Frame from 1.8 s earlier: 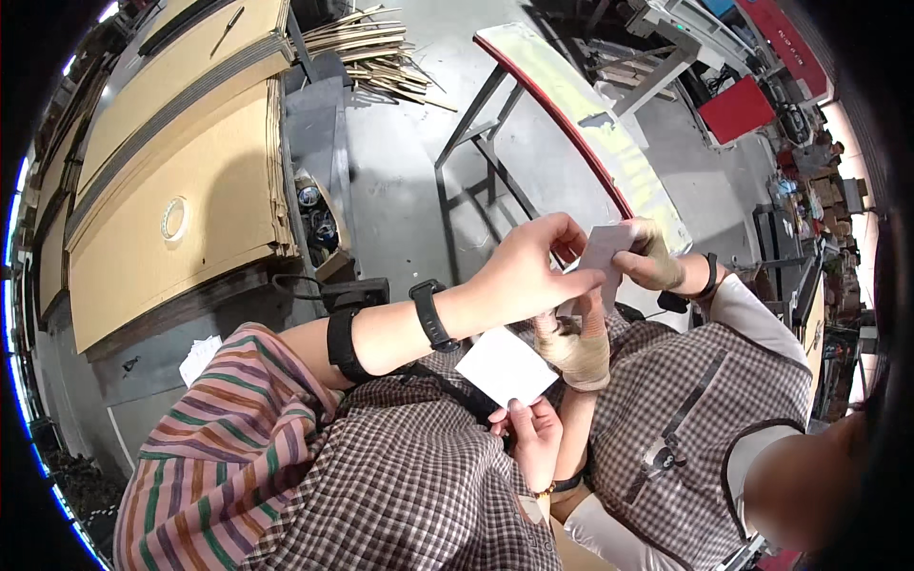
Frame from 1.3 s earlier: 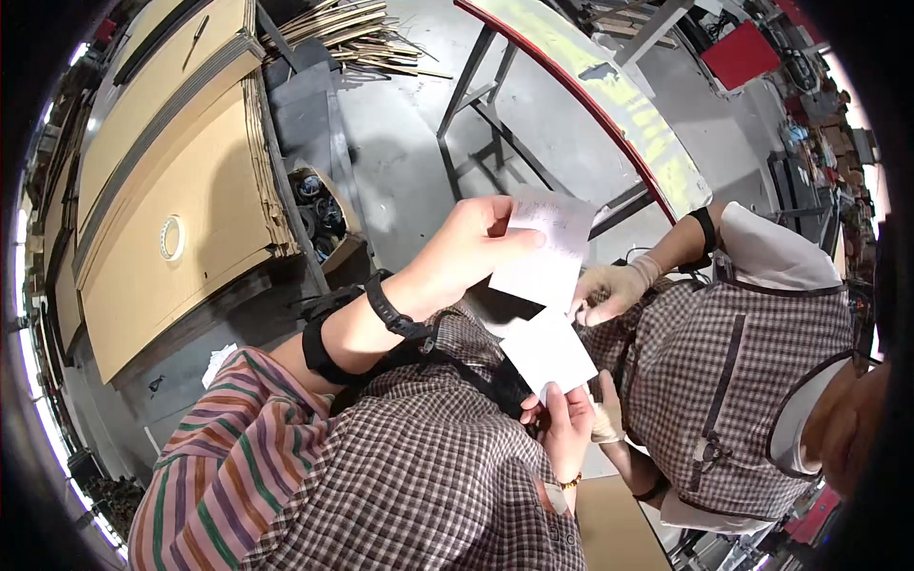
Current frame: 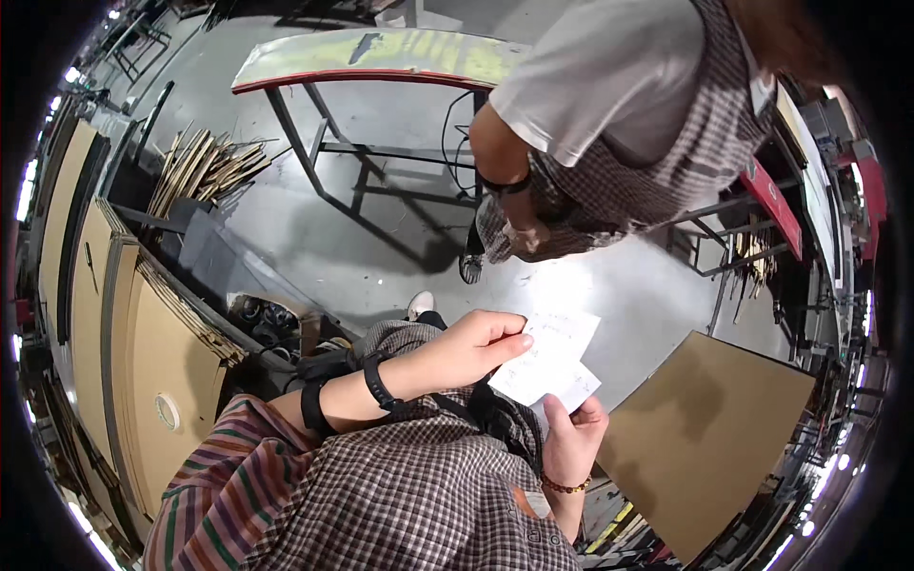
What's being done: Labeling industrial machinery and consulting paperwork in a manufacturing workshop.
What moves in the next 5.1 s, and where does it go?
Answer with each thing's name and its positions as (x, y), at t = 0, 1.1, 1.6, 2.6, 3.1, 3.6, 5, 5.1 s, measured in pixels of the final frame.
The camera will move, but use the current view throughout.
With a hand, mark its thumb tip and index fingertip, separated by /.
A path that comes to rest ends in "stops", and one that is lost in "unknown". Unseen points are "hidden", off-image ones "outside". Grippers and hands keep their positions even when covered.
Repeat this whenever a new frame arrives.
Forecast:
white square paper note: (560, 388) (756, 466) (770, 467) (763, 482) (784, 447) (795, 441) (831, 371) (831, 371)
pale handwritten paper slip: (557, 343) (742, 430) (752, 443) (756, 449) (773, 422) (782, 422) (818, 408) (818, 408)
left hand: (529, 345)/(526, 354) (710, 432)/(696, 438) (723, 447)/(712, 452) (728, 463)/(722, 461) (743, 437)/(738, 437) (750, 408)/(746, 418) (730, 412)/(723, 413) (724, 413)/(717, 413)
right hand: (550, 398)/(555, 385) (578, 462)/(574, 461) (609, 426)/(608, 421) (631, 434)/(631, 428) (642, 423)/(642, 418) (668, 414)/(665, 407) (775, 467)/(764, 467) (788, 475)/(780, 471)

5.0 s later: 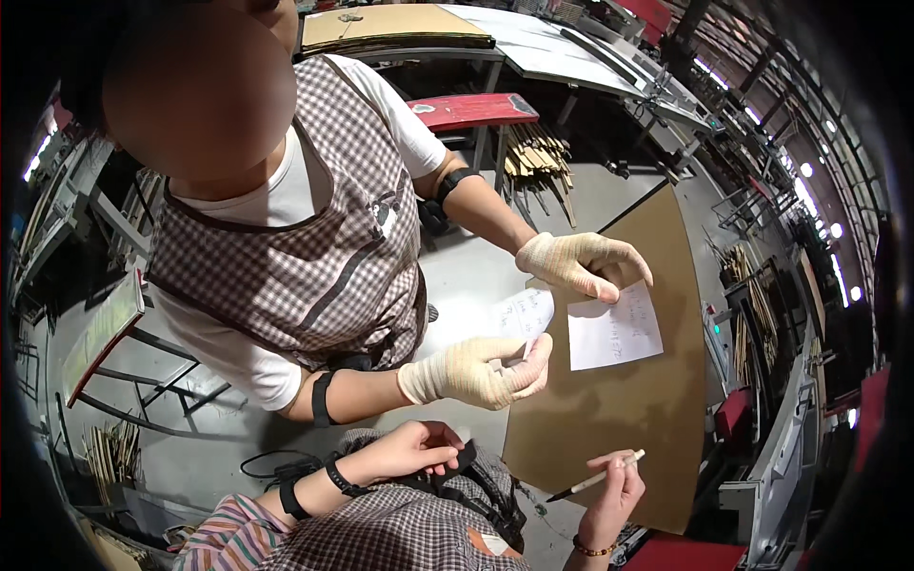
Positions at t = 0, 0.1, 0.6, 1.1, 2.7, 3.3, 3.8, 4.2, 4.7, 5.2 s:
pale handwritten paper slip: (614, 327) (614, 327) (614, 327) (614, 327) (614, 327) (556, 394) (510, 357) (486, 339) (467, 343) (459, 352)
white and black pen: (596, 477) (622, 479) (624, 463) (608, 424) (649, 452) (605, 478) (578, 481) (563, 483) stops
left hand: (454, 451)/(460, 450) (448, 458)/(453, 455) (445, 467)/(450, 466) (451, 463)/(457, 463) (549, 405)/(571, 395) (518, 435)/(532, 431) (494, 393)/(503, 391) (483, 382)/(487, 376) (463, 377)/(473, 376) (448, 369)/(450, 378)
right hand: (615, 458)/(592, 469) (645, 464)/(622, 466) (627, 478)/(628, 458) (607, 441)/(611, 418) (663, 440)/(642, 434) (594, 466)/(605, 457) (571, 471)/(579, 461) (555, 469)/(563, 461) (547, 472)/(554, 464) (551, 471)/(553, 460)

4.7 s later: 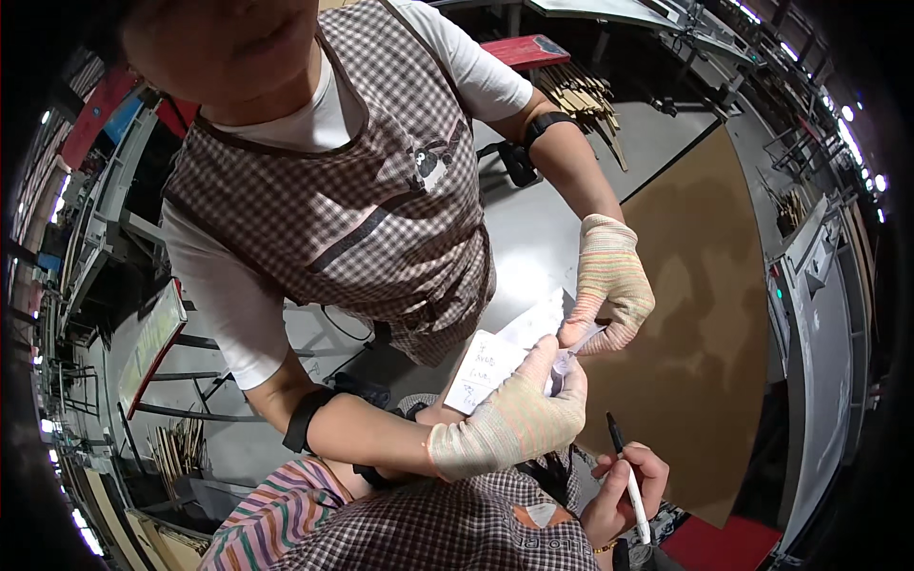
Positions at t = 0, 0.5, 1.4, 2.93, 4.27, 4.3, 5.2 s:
pale handwritten paper slip: (540, 323) (531, 334) (513, 349) (542, 460) (528, 470) (526, 471) (523, 478)
white and black pen: (630, 477) (633, 480) (653, 466) (594, 473) (592, 485) (591, 486) (590, 493)
left hand: (535, 355)/(546, 355) (518, 347)/(520, 358) (518, 347)/(526, 352) (538, 454)/(543, 449) (531, 462)/(529, 463) (529, 463)/(527, 464) (524, 470)/(525, 467)
right hand: (625, 463)/(632, 453) (629, 463)/(632, 448) (652, 452)/(646, 430) (564, 464)/(581, 455) (567, 471)/(583, 465) stops

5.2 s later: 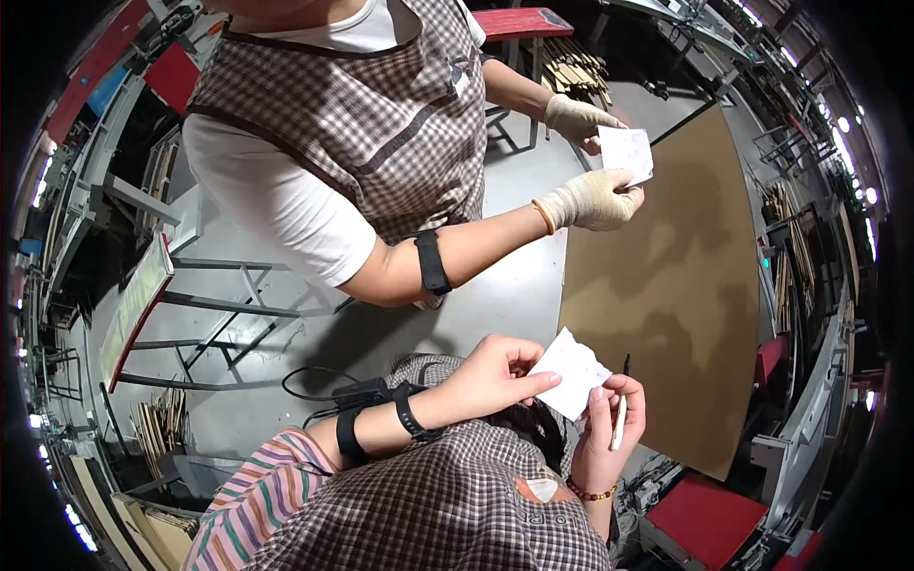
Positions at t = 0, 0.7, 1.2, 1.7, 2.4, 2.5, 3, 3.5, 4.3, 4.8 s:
pale handwritten paper slip: (570, 374) (563, 363) (552, 372) (530, 350) (490, 212) (481, 182) (409, 82) (421, 53) (414, 57) (412, 58)
white and black pen: (623, 404) (639, 396) (634, 401) (591, 377) (544, 229) (532, 200) (482, 98) (461, 54) (432, 56) (431, 56)
left hand: (558, 380)/(555, 381) (552, 368)/(551, 371) (539, 377)/(539, 376) (517, 348)/(519, 351) (479, 201)/(478, 214) (466, 174)/(466, 188) (394, 85)/(394, 88) (406, 58)/(404, 62) stops
right hand: (600, 387)/(608, 381) (624, 378)/(627, 370) (626, 377)/(629, 367) (586, 352)/(576, 345) (520, 208)/(497, 227) (493, 191)/(484, 206) (454, 97)/(451, 108) (444, 57)/(446, 59) (420, 54)/(424, 57) (421, 54)/(424, 57)

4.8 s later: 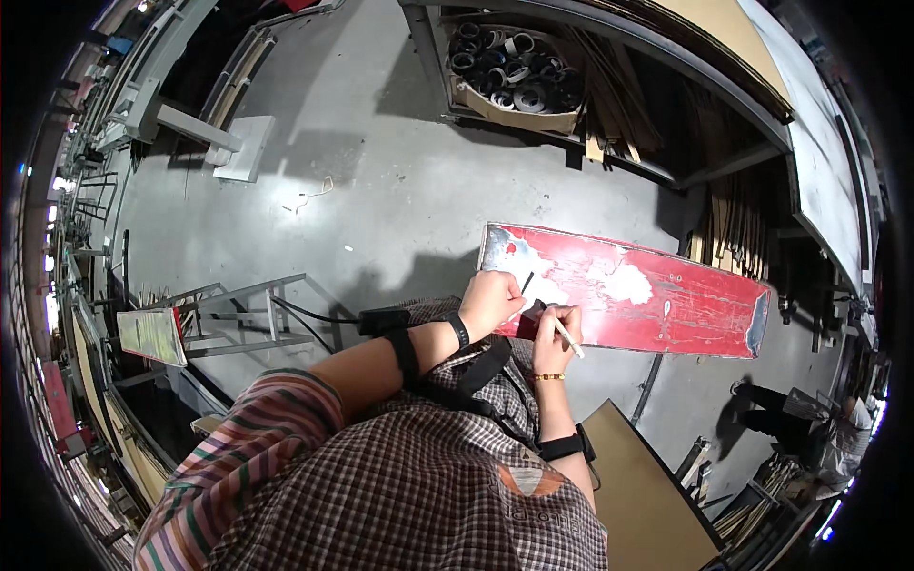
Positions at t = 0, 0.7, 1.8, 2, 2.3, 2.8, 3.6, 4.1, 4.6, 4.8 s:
pale handwritten paper slip: (540, 293) (541, 293) (540, 296) (541, 295) (542, 297) (544, 300) (476, 357) (438, 551) outside outside
white and black pen: (561, 330) (564, 330) (579, 333) (578, 333) (581, 334) (588, 361) (470, 443) (429, 556) outside outside
left hand: (523, 301)/(515, 299) (524, 301)/(515, 298) (524, 299)/(515, 297) (524, 299)/(515, 297) (524, 300)/(515, 298) (525, 300)/(516, 298) (465, 361)/(460, 356) (441, 553)/(445, 549) outside outside
right hand: (552, 310)/(552, 319) (556, 312)/(557, 320) (569, 313)/(569, 323) (570, 314)/(569, 324) (570, 318)/(569, 326) (601, 334)/(602, 322) (466, 433)/(478, 427) (439, 552)/(442, 550) outside (333, 542)/(333, 536)

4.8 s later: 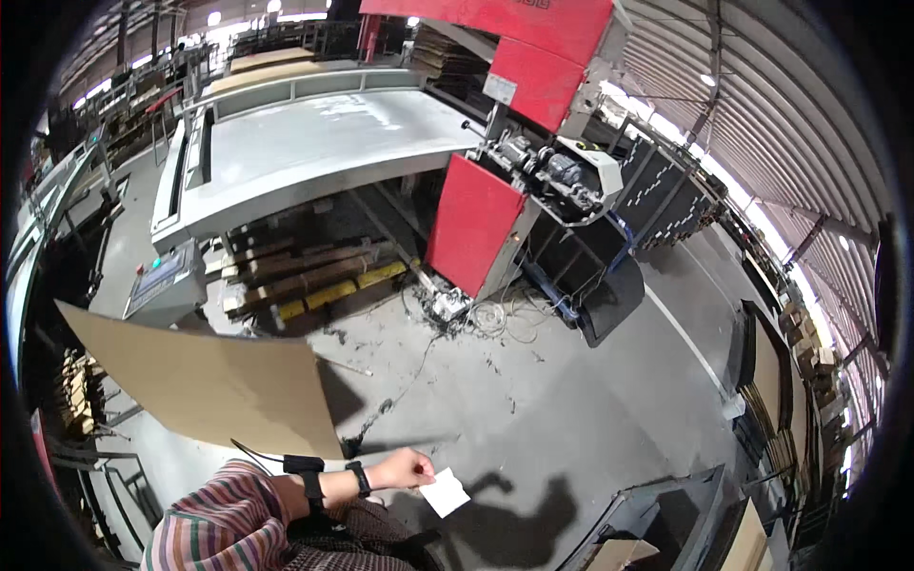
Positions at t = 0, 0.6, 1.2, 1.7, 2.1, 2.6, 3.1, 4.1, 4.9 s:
pale handwritten paper slip: (444, 492) (531, 313) (564, 128) (572, 102) (567, 102) hidden hidden hidden hidden
white and black pen: (484, 495) (621, 356) (607, 132) (581, 112) (572, 119) (629, 188) (550, 383) hidden hidden
left hand: (433, 482)/(429, 481) (521, 310)/(518, 311) (557, 127)/(554, 129) (567, 103)/(563, 105) (564, 103)/(560, 104) (544, 238)/(536, 240) (514, 453)/(507, 456) unknown
right hand: outside (615, 354)/(612, 354) (603, 128)/(606, 125) (579, 105)/(581, 101) (572, 117)/(576, 113) (639, 193)/(621, 189) (567, 384)/(544, 374) unknown

